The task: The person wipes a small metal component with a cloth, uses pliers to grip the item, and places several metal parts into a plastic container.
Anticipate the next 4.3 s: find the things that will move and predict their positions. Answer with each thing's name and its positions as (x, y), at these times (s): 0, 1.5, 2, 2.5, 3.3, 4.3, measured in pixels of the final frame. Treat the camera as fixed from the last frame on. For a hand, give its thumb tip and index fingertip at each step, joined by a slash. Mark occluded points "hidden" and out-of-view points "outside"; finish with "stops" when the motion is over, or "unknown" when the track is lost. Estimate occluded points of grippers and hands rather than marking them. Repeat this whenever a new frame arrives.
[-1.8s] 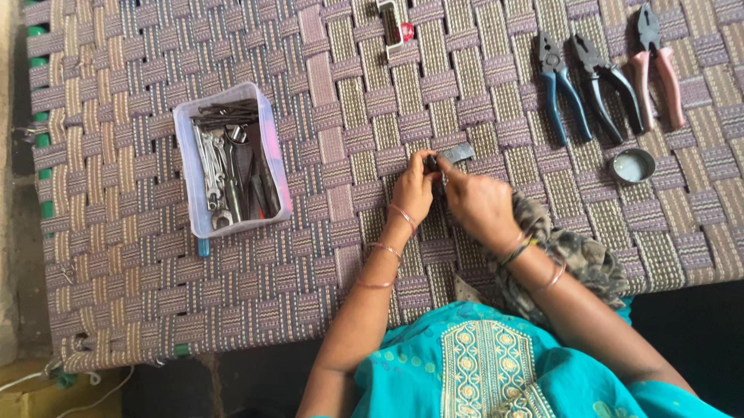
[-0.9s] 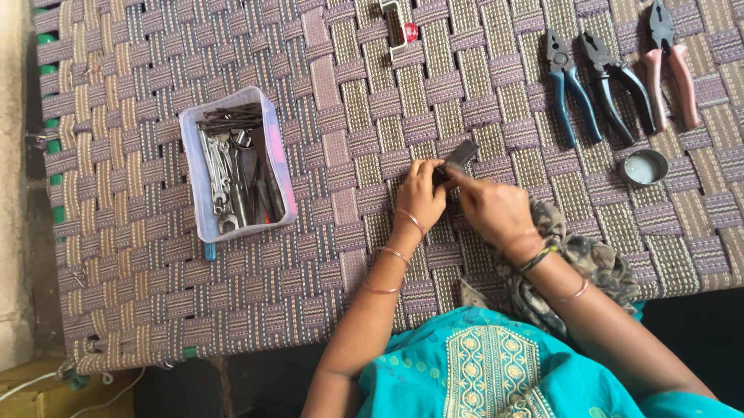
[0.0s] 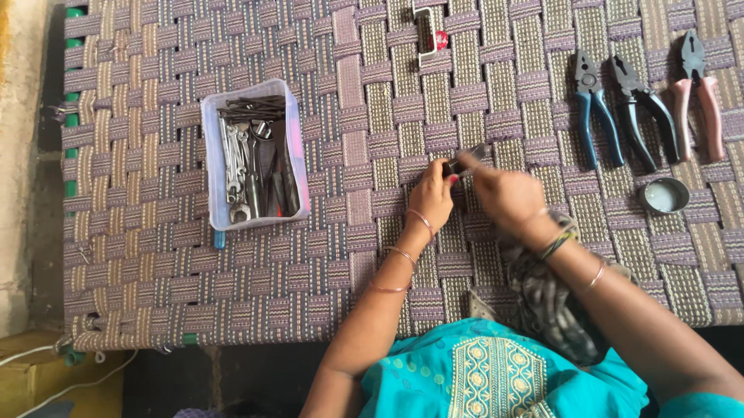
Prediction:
small dark metal chisel piece: (463, 161) (456, 169) (453, 175) (456, 176) (458, 156) (489, 178)
grey patterned cloth: (552, 284) (544, 282) (544, 276) (528, 261) (531, 246) (521, 254)
left hand: (452, 175)/(446, 164) (451, 181)/(455, 174) (453, 177)/(452, 175) (455, 181)/(450, 170) (444, 173)/(449, 165) (475, 194)/(480, 184)
right hand: (475, 178)/(464, 152) (470, 153)/(468, 117) (451, 144)/(455, 108) (447, 126)/(447, 92) (531, 181)/(525, 163) (529, 162)/(499, 170)

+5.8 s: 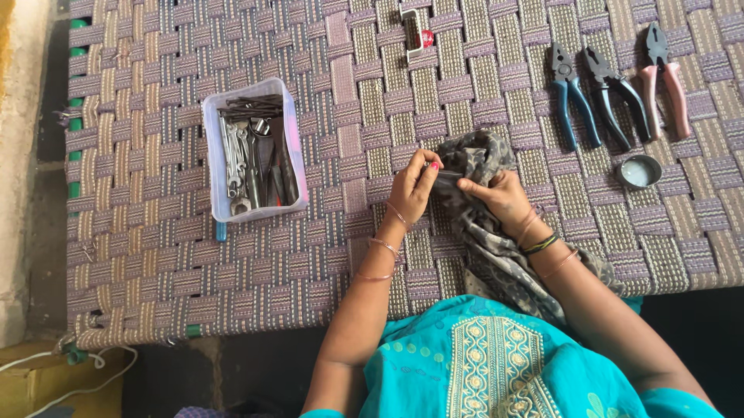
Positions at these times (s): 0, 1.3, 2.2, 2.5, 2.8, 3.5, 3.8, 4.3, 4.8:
small dark metal chisel piece: (450, 179) (462, 176) (472, 167) (463, 166) (453, 164) (461, 164) (462, 170) hidden hidden
left hand: (435, 163)/(437, 165) (456, 171)/(461, 163) (469, 178)/(472, 151) (454, 173)/(469, 151) (453, 166)/(463, 153) (453, 176)/(467, 146) (455, 178)/(470, 152) (451, 175)/(465, 153) (450, 179)/(462, 160)
right hand: (464, 180)/(460, 182) (472, 165)/(456, 172) (479, 159)/(476, 162) (488, 166)/(466, 167) (469, 179)/(466, 167) (475, 176)/(463, 178) (475, 174)/(467, 180) (464, 186)/(458, 176) (467, 175)/(460, 173)

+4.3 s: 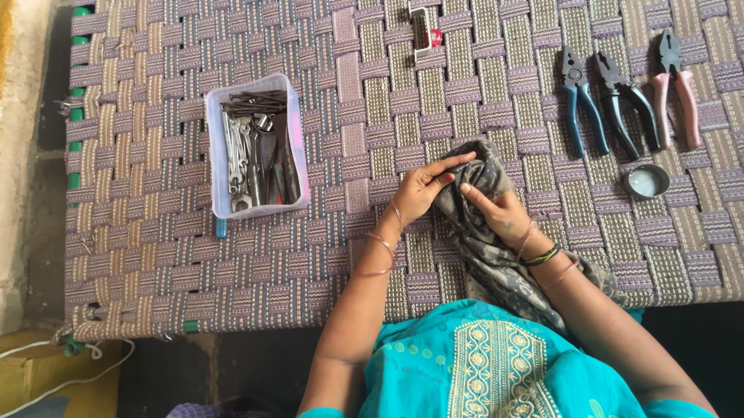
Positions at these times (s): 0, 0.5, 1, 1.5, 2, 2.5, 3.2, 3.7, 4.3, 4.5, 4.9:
small dark metal chisel piece: hidden hidden hidden (460, 181) (445, 173) (470, 190) (448, 160) (455, 170) (450, 179) stops
grey patterned cloth: (498, 246) (490, 244) (490, 245) (492, 247) (495, 245) (495, 248) (541, 242) (583, 293) (551, 258) stops
left hand: (455, 177)/(470, 155) (454, 181)/(467, 163) (448, 176)/(461, 161) (464, 195)/(471, 165) (448, 180)/(452, 159) (475, 207)/(476, 185) (443, 175)/(437, 163) (452, 182)/(447, 169) stops
right hand: (468, 189)/(462, 178) (471, 178)/(464, 176) (460, 193)/(460, 177) (478, 171)/(476, 164) (464, 185)/(461, 176) (490, 162)/(486, 165) (609, 213)/(625, 205) (604, 216)/(587, 204) (470, 194)/(461, 176) (472, 192)/(463, 171) (475, 184)/(466, 164)

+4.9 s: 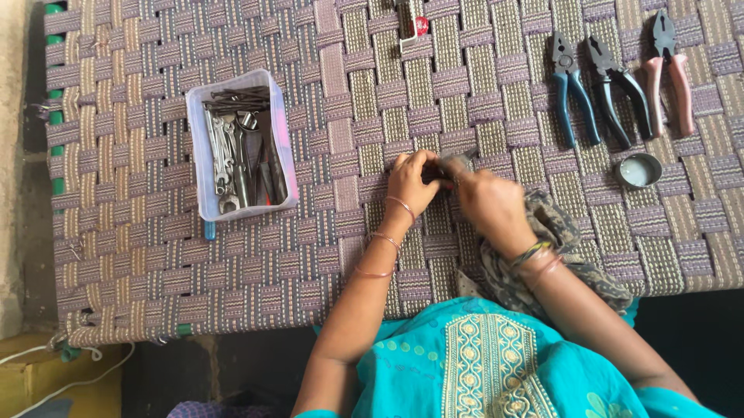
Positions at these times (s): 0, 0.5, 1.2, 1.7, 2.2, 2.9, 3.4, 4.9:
small dark metal chisel piece: (439, 170) (446, 161) (446, 159) (450, 159) (446, 161) (434, 167) (445, 163) (451, 167)
grey patterned cloth: (541, 250) (538, 252) (533, 261) (532, 254) (531, 261) (514, 247) (523, 259) (521, 258)
right hand: (467, 179)/(457, 158) (462, 183)/(454, 157) (467, 175)/(464, 152) (454, 183)/(451, 161) (464, 170)/(462, 150) (474, 151)/(468, 142) (466, 162)/(461, 147) (467, 157)/(468, 150)

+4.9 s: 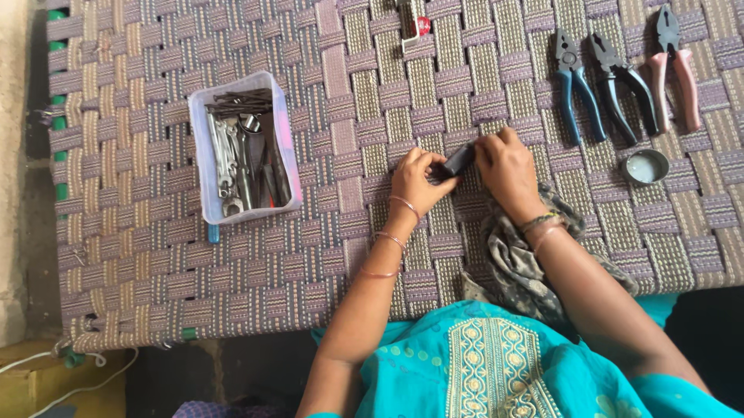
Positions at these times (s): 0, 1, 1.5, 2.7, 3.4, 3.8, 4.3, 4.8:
small dark metal chisel piece: (456, 163) (441, 170) (444, 168) (454, 159) (454, 151) (446, 155) (458, 147) (484, 156)
left hand: (455, 180)/(443, 165) (454, 180)/(443, 158) (453, 181)/(442, 157) (457, 171)/(444, 151) (439, 176)/(445, 148) (450, 167)/(442, 146) (444, 157)/(455, 144) (466, 169)/(471, 155)
right hand: (472, 152)/(473, 145) (456, 158)/(457, 154) (459, 159)/(457, 153) (470, 155)/(473, 147) (460, 160)/(456, 149) (472, 149)/(461, 139) (522, 125)/(516, 111) (520, 132)/(490, 131)

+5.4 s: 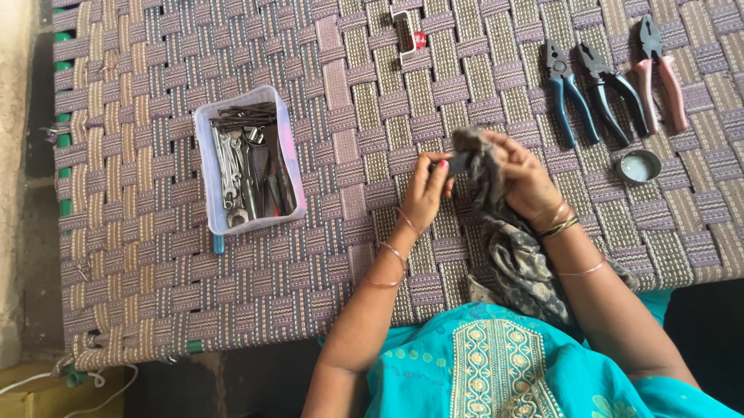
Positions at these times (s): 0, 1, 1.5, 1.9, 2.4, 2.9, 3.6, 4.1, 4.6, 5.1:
small dark metal chisel piece: (457, 164) hidden hidden hidden (441, 189) (438, 180) (440, 179) (458, 192) (263, 147) (257, 150)
grey patterned cloth: (523, 242) (524, 240) (527, 245) (530, 242) (535, 248) (533, 248) (532, 247) (516, 256) (520, 247) (518, 242)
left hand: (445, 164)/(452, 161) (435, 158)/(461, 176) (454, 168)/(470, 161) (447, 172)/(476, 162) (442, 163)/(452, 147) (422, 159)/(455, 151) (426, 161)/(433, 166) (452, 193)/(451, 198) (272, 155)/(274, 159) (266, 157)/(256, 164)
right hand: (494, 163)/(483, 138) (453, 198)/(441, 192) (464, 184)/(454, 185) (455, 189)/(447, 180) (441, 201)/(439, 183) (451, 188)/(452, 196) (462, 181)/(459, 193) (472, 174)/(480, 191) (479, 163)/(477, 178) (478, 158)/(480, 179)

